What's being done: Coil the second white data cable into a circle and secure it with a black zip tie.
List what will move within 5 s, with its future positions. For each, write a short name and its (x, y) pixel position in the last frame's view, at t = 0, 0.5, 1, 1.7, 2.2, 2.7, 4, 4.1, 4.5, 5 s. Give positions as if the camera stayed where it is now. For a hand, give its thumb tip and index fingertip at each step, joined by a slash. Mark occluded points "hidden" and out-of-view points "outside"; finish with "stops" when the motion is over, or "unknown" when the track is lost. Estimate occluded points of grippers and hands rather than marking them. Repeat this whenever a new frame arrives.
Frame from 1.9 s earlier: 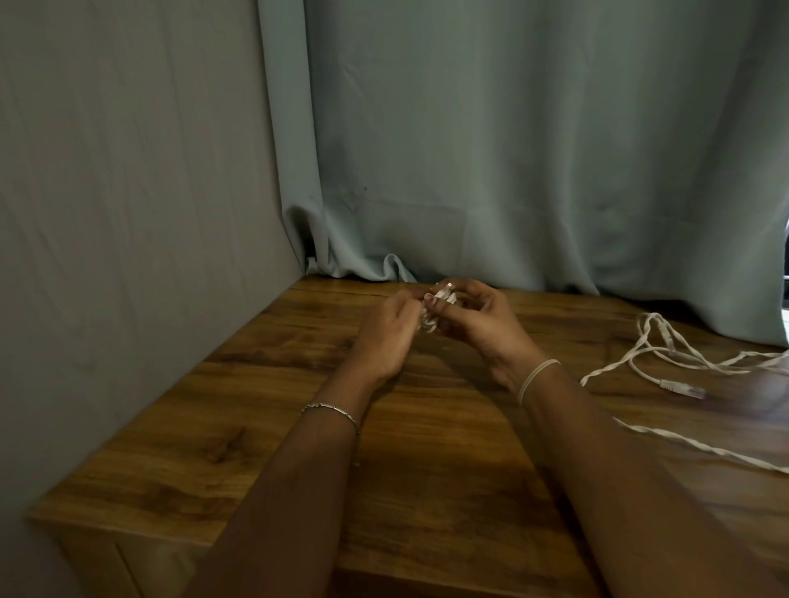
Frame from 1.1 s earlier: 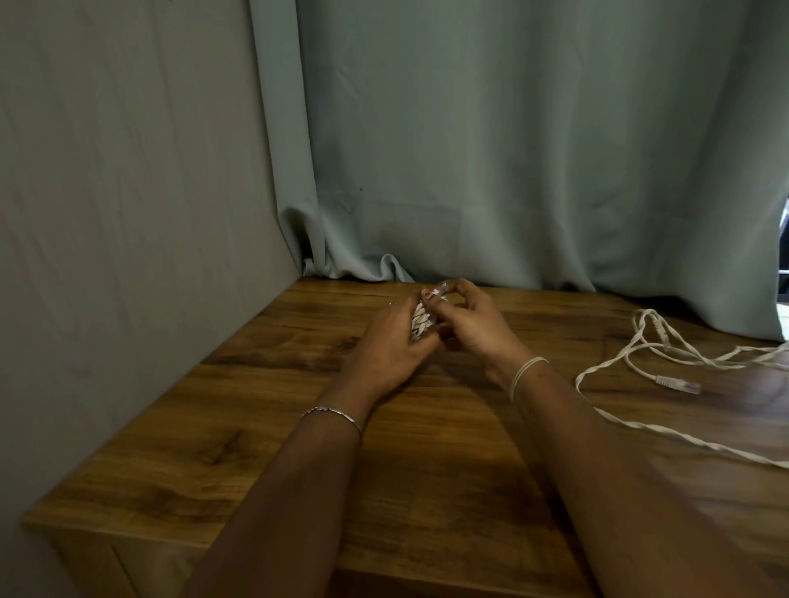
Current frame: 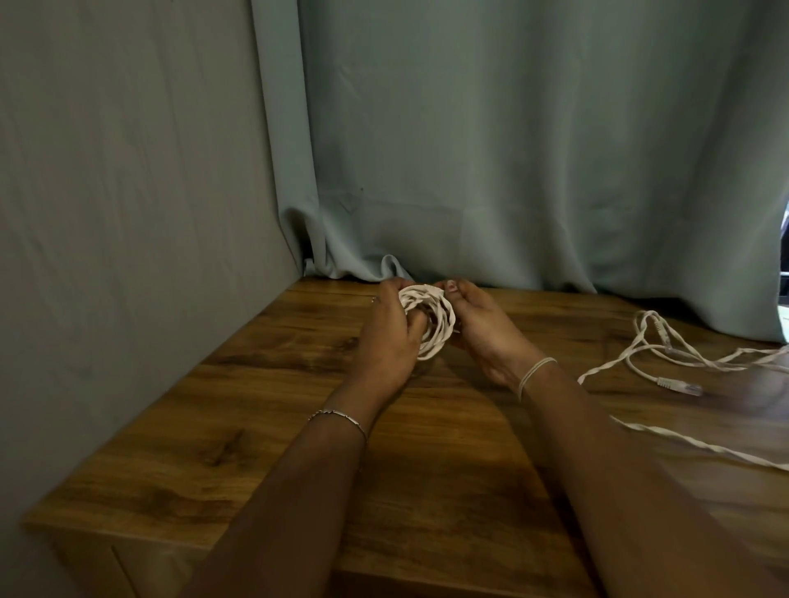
coiled white data cable: (428, 321) (417, 319) (429, 322) (424, 323) (426, 318) (425, 322) (423, 320) (421, 322) (412, 327) (411, 324)
left hand: (421, 304)/(413, 279) (412, 300)/(402, 281) (435, 299)/(442, 295) (429, 305)/(428, 286) (424, 296)/(430, 274) (422, 299)/(416, 275) (420, 301)/(418, 288) (420, 302)/(415, 292) (411, 308)/(405, 309) (408, 308)/(416, 312)
right hand: (446, 282)/(424, 292) (422, 289)/(412, 293) (446, 281)/(437, 295) (435, 289)/(436, 287) (431, 286)/(438, 279) (424, 306)/(418, 296) (423, 343)/(427, 306) (424, 345)/(426, 306) (417, 345)/(425, 298) (432, 319)/(432, 300)

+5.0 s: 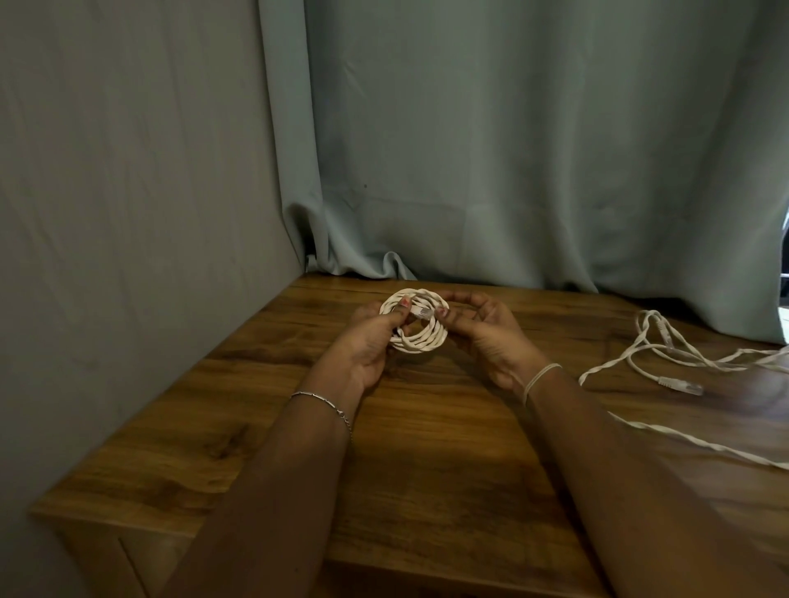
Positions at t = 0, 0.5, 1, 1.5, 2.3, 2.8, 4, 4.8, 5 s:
coiled white data cable: (414, 321) (418, 324) (420, 321) (425, 318) (432, 327) (431, 330) (427, 327) (422, 321) (419, 324)
left hand: (411, 304)/(419, 309) (420, 314)/(428, 311) (433, 314)/(437, 302) (433, 310)/(434, 302) (434, 309)/(427, 295) (433, 305)/(421, 302) (426, 287)/(427, 281) (408, 280)/(413, 296) (403, 277)/(408, 297)
right hand: (435, 316)/(435, 297) (422, 311)/(417, 274) (441, 296)/(443, 292) (447, 289)/(449, 289) (454, 285)/(454, 288) (454, 295)/(450, 289) (417, 336)/(412, 329) (410, 339)/(420, 303) (410, 343)/(410, 312)

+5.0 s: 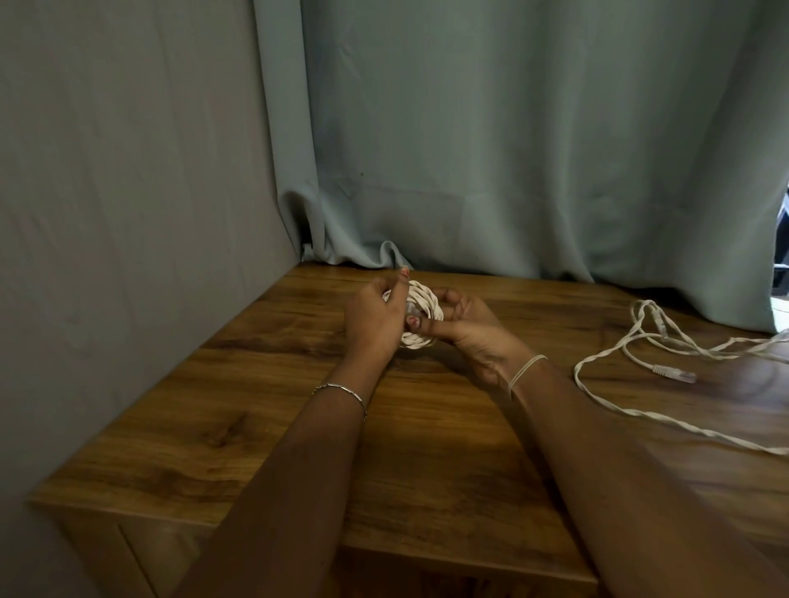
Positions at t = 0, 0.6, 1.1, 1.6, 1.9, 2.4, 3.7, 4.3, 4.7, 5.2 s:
left hand: (402, 266)/(406, 286) (397, 267)/(401, 309) (390, 272)/(393, 323) (407, 266)/(410, 310) (423, 287)/(416, 286) (433, 299)/(422, 290) (440, 312)/(425, 285) (440, 304)/(424, 291) (434, 312)/(425, 292) (430, 312)/(422, 292)
right hand: (409, 331)/(409, 301) (411, 333)/(410, 306) (399, 334)/(404, 301) (416, 305)/(414, 298) (434, 298)/(433, 288) (444, 298)/(442, 286) (435, 303)/(431, 290) (437, 301)/(436, 289) (438, 292)/(440, 289) (433, 300)/(436, 292)

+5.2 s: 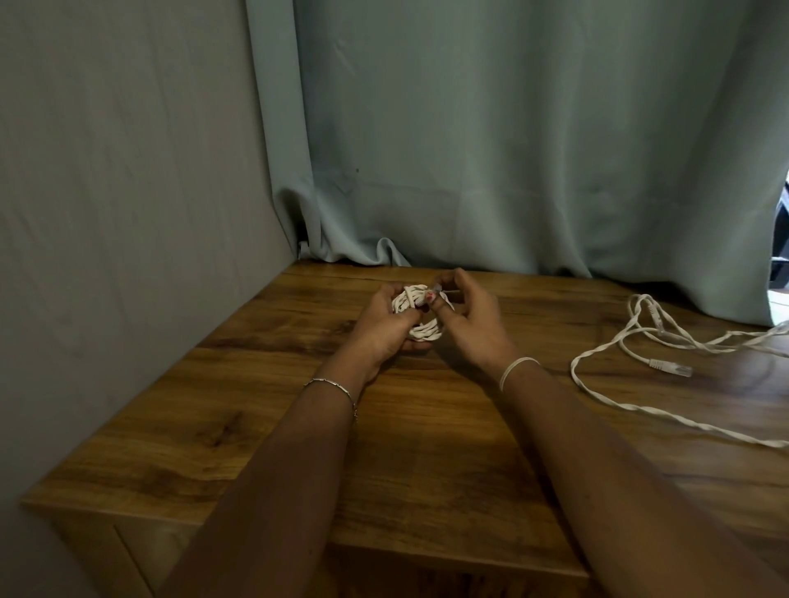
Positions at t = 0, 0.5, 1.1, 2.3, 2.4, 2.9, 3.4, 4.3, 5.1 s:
coiled white data cable: (419, 312) (420, 312) (480, 347) outside outside outside outside outside (558, 316)
black zip tie: hidden hidden outside outside outside outside outside outside (639, 247)
left hand: (425, 309)/(418, 288) (423, 302)/(416, 287) (490, 337)/(475, 328) outside outside outside outside outside (568, 314)/(539, 284)
right hand: (429, 297)/(432, 288) (433, 299)/(425, 281) (503, 336)/(491, 306) outside outside outside outside outside (632, 239)/(666, 227)

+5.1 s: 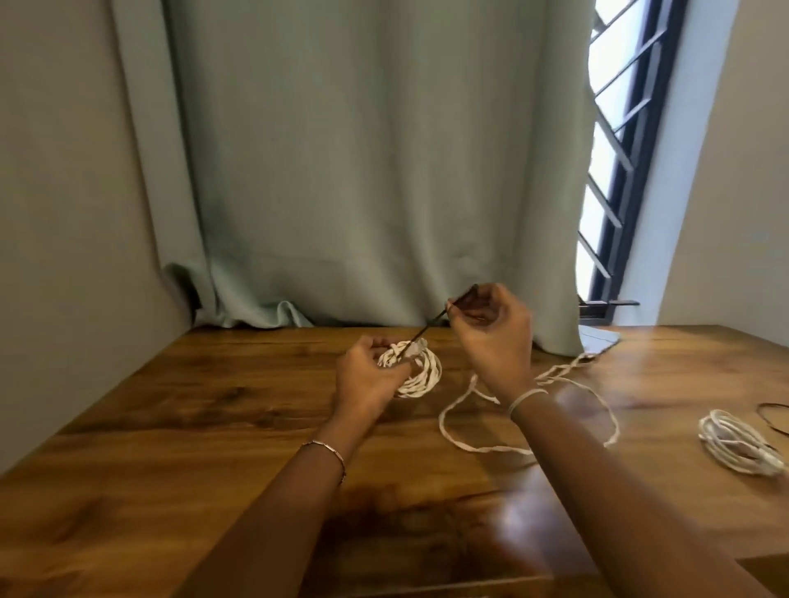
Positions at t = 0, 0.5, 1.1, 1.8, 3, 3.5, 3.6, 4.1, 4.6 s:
coiled white data cable: (412, 369) (336, 372) (337, 367) (340, 366) (346, 377) (338, 373) (338, 374) (344, 379) (346, 383)
black zip tie: (438, 317) (341, 341) (340, 355) hidden (351, 364) (333, 352) (330, 345) (336, 337) (345, 343)
left hand: (419, 366)/(395, 343) (346, 369)/(321, 349) (347, 359)/(326, 343) (348, 356)/(339, 339) (351, 356)/(350, 341) (349, 340)/(330, 343) (349, 341)/(336, 340) (341, 344)/(341, 340) (340, 343)/(340, 340)
right hand: (448, 307)/(462, 299) (366, 335)/(364, 327) (356, 363)/(356, 353) (344, 360)/(351, 366) (351, 360)/(365, 363) (348, 364)/(354, 366) (350, 364)/(356, 366) (341, 363)/(349, 362) (350, 355)/(352, 351)

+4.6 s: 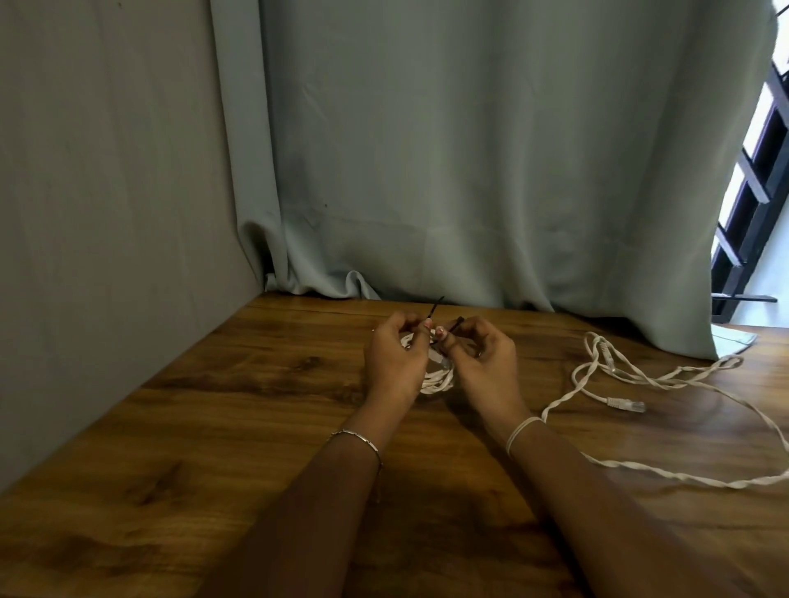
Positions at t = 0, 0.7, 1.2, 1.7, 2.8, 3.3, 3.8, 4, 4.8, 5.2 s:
coiled white data cable: (432, 364) (435, 367) (433, 365) (439, 370) (440, 373) (441, 373) (442, 377) (442, 377) (449, 383) (450, 383)
black zip tie: (438, 318) (440, 338) (437, 339) (447, 340) (447, 340) (450, 339) (453, 342) (451, 344) stops
left hand: (426, 318)/(426, 315) (427, 324)/(428, 317) (423, 319)/(422, 316) (436, 327)/(438, 324) (436, 332)/(443, 325) (434, 331)/(442, 323) (446, 331)/(449, 325) (450, 331)/(453, 328) (450, 331)/(455, 331) (460, 334)/(458, 327)
right hand: (438, 332)/(440, 329) (455, 319)/(445, 319) (450, 325)/(451, 319) (459, 319)/(459, 314) (457, 323)/(462, 314) (462, 324)/(467, 316) (458, 328)/(461, 320) (458, 328)/(456, 326) (473, 326)/(475, 322) (474, 324)/(476, 324)

